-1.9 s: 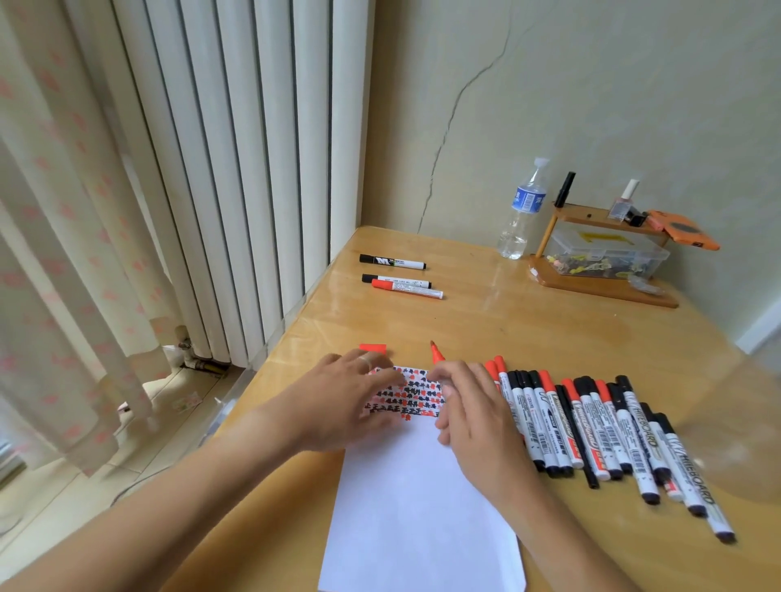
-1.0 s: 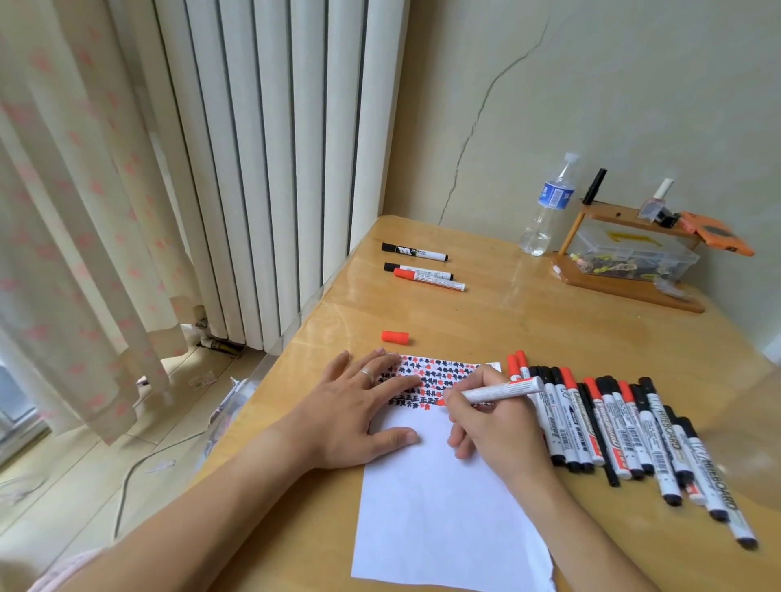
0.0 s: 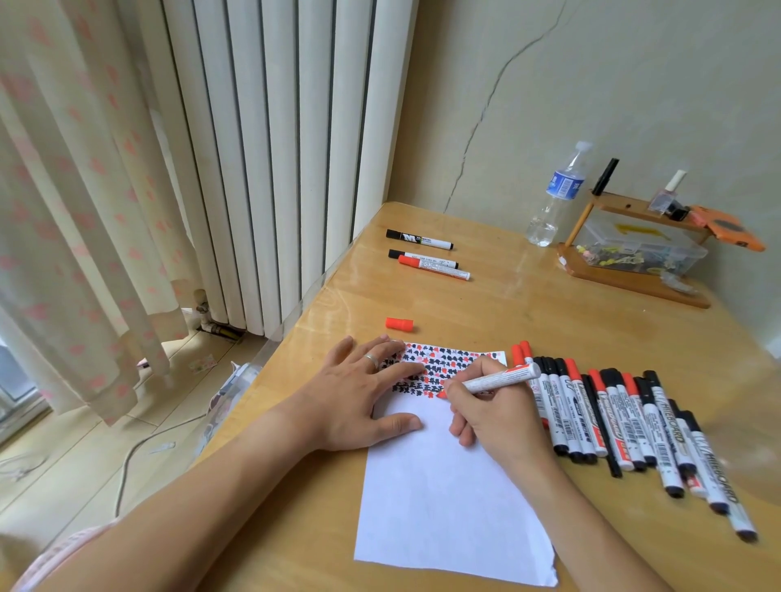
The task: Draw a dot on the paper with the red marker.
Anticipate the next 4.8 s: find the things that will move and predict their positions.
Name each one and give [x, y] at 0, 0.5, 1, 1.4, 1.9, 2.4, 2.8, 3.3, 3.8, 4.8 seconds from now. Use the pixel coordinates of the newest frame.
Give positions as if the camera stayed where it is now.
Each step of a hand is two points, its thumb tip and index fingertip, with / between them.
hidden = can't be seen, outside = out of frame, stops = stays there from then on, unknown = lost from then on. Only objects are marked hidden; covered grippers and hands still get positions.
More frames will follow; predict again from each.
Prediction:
red whiteboard marker: [493, 381] [493, 381] [493, 382] [502, 379] [500, 378] [485, 381] [472, 381] [454, 389] [454, 393] outside
red marker cap: [399, 325] [399, 325] [399, 325] [399, 325] [405, 326] [412, 369] [417, 366] [422, 380] [421, 384] outside
left hand: [419, 416]/[424, 360] [420, 416]/[423, 360] [420, 415]/[424, 360] [414, 377]/[421, 339] [404, 321]/[410, 317] [420, 374]/[431, 363] [420, 370]/[434, 361] [416, 376]/[431, 373] [413, 379]/[430, 376] outside/[725, 588]
right hand: [450, 383]/[457, 391] [450, 382]/[458, 392] [447, 381]/[455, 392] [455, 379]/[464, 389] [454, 372]/[464, 383] [447, 371]/[451, 369] [449, 367]/[471, 369] [443, 395]/[456, 391] [440, 398]/[458, 397] outside

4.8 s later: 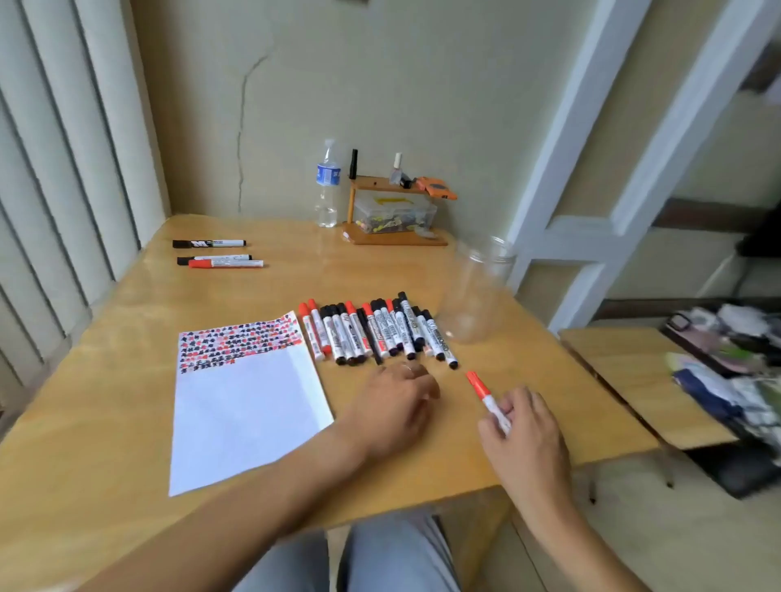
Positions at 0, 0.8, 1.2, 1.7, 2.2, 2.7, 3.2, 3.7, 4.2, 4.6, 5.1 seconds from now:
red whiteboard marker: [492, 405] outside hidden hidden hidden hidden hidden hidden hidden hidden hidden
red marker cap: [476, 382] outside hidden hidden hidden hidden hidden hidden hidden hidden hidden
red whiteboard marker: [227, 264] [227, 264] [227, 264] [227, 264] [227, 264] [219, 265] [219, 319] [224, 333] stops
red marker cap: [200, 264] [200, 264] [200, 264] [200, 264] [200, 264] [197, 265] [197, 316] [196, 309] [195, 303] [194, 299] [200, 305]
left hand: [423, 399]/[434, 394] [493, 432]/[500, 402] [480, 428]/[484, 406] [262, 331]/[265, 327] [176, 303]/[175, 288] [179, 303]/[174, 287] [197, 296]/[192, 322] [218, 309]/[185, 341] [212, 304]/[191, 339] [208, 296]/[203, 296] [194, 325]/[186, 306]
right hand: [491, 425]/[505, 418] outside [544, 584]/outside [314, 358]/[313, 364] [241, 281]/[236, 284] [237, 263]/[235, 260] [227, 321]/[237, 326] [213, 337]/[223, 339] [208, 330]/[217, 331] [220, 328]/[242, 336] [219, 336]/[240, 340]

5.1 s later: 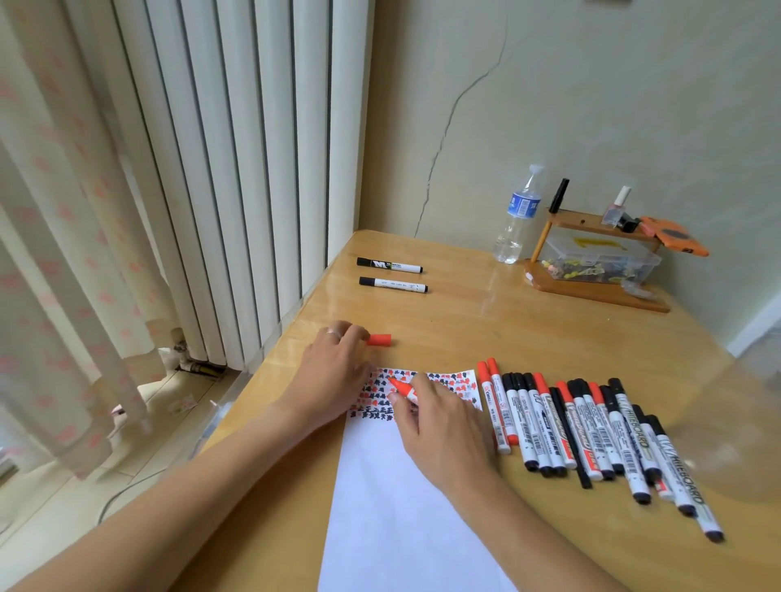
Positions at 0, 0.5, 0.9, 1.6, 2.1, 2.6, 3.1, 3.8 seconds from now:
red whiteboard marker: [409, 392] [415, 373] [459, 397] stops
left hand: [370, 362]/[367, 338] [379, 404]/[388, 368] [385, 411]/[385, 371] [379, 397]/[382, 361] [378, 396]/[381, 360] [378, 396]/[381, 361] [377, 396]/[381, 362] [372, 363]/[370, 348]
right hand: [398, 391]/[414, 397] [424, 389]/[407, 379] [420, 394]/[425, 384] [421, 410]/[425, 416] [422, 409]/[426, 414] [420, 409]/[424, 417] [421, 409]/[424, 415] [418, 398]/[424, 407]

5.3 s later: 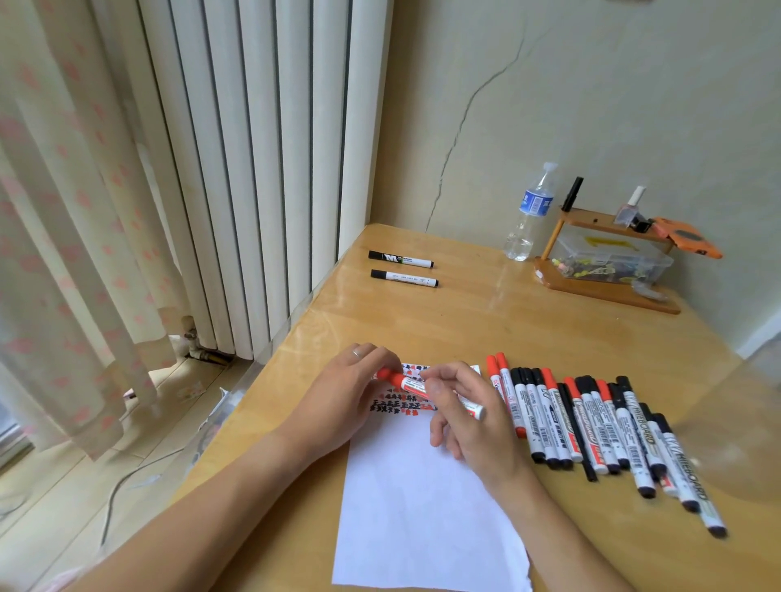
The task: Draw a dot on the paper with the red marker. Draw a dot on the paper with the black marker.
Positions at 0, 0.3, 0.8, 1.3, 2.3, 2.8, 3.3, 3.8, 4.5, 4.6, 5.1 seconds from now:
red whiteboard marker: [433, 393] [429, 407] [425, 418] [431, 396] [573, 407] stops
red marker cap: [387, 375] [400, 390] [405, 408] [407, 379] [558, 373] stops
black whiteboard marker: [404, 278] [404, 278] [404, 278] [404, 278] [404, 278] [391, 275] [390, 286] [428, 370] [415, 403] [415, 401] [420, 394]
black marker cap: [378, 275] [378, 275] [378, 275] [378, 275] [378, 275] [377, 272] [374, 279] hidden hidden hidden [392, 334]
left hand: [382, 378]/[395, 373] [398, 383]/[402, 382] [400, 395]/[387, 407] [400, 381]/[406, 362] [362, 329]/[359, 308] [356, 325]/[350, 312] [355, 324]/[343, 289] [417, 346]/[395, 365] [399, 361]/[371, 394] [394, 360]/[374, 389] [402, 338]/[404, 334]
right hand: [429, 383]/[426, 382] [419, 412]/[425, 402] [406, 421]/[421, 412] [425, 398]/[431, 395] [469, 328]/[467, 323] [407, 280]/[402, 274] [392, 289]/[394, 284] [416, 368]/[419, 369] [397, 400]/[398, 394] [400, 400]/[407, 395] [407, 389]/[428, 403]

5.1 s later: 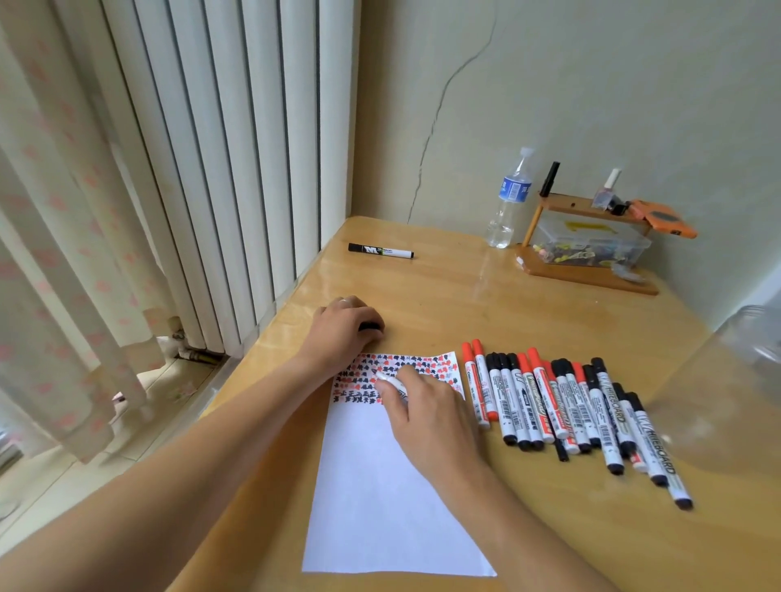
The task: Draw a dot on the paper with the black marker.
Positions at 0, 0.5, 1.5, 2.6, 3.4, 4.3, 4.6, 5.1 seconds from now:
black whiteboard marker: [393, 383] [409, 368] [450, 382] [443, 382] [443, 382] [443, 381] [439, 385] [417, 388]
black marker cap: [370, 326] [371, 324] [371, 324] [371, 324] [371, 324] [375, 334] [366, 361] [371, 381]
left hand: [380, 330]/[381, 326] [364, 352]/[364, 328] [360, 418]/[368, 363] [359, 416]/[367, 362] [359, 410]/[367, 363] [369, 331]/[381, 326] [356, 363]/[373, 357] [361, 378]/[380, 375]
right hand: [379, 379]/[402, 393] [419, 377]/[413, 372] [408, 380]/[416, 384] [409, 386]/[424, 395] [408, 386]/[420, 396] [408, 387]/[420, 396] [399, 372]/[410, 374] [377, 388]/[384, 380]

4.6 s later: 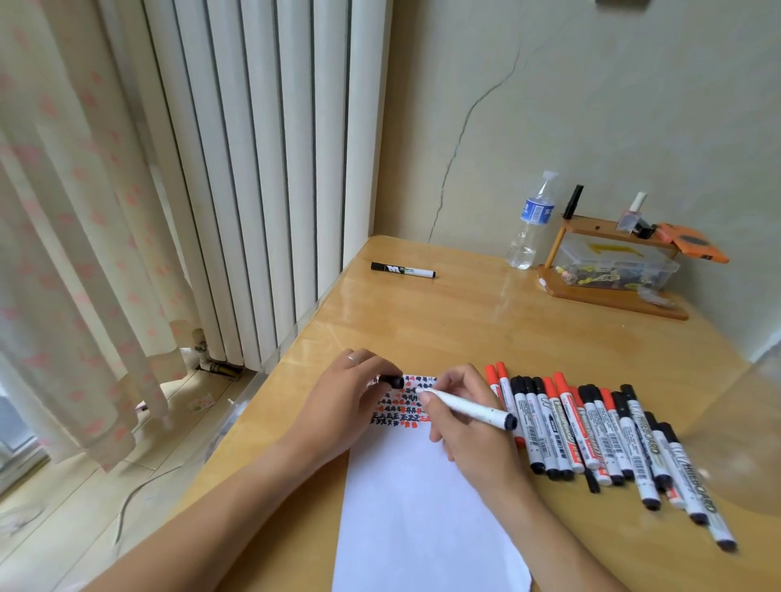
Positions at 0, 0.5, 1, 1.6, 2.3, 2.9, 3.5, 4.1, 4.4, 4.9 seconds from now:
black whiteboard marker: [467, 408] [445, 410] [419, 408] [422, 427] [432, 431] outside outside hidden hidden hidden
black marker cap: [392, 381] [396, 400] [388, 392] [396, 413] [408, 423] outside hidden hidden hidden hidden
left hand: [381, 382]/[399, 376] [386, 397]/[406, 395] [384, 378]/[391, 392] [394, 394]/[398, 407] [404, 404]/[405, 411] outside outside outside [574, 497]/[584, 485] [368, 348]/[371, 332]
right hand: [425, 393]/[437, 396] [404, 408]/[411, 400] [417, 416]/[419, 417] [407, 423]/[418, 424] [421, 432]/[429, 428] outside outside outside outside [424, 402]/[416, 388]

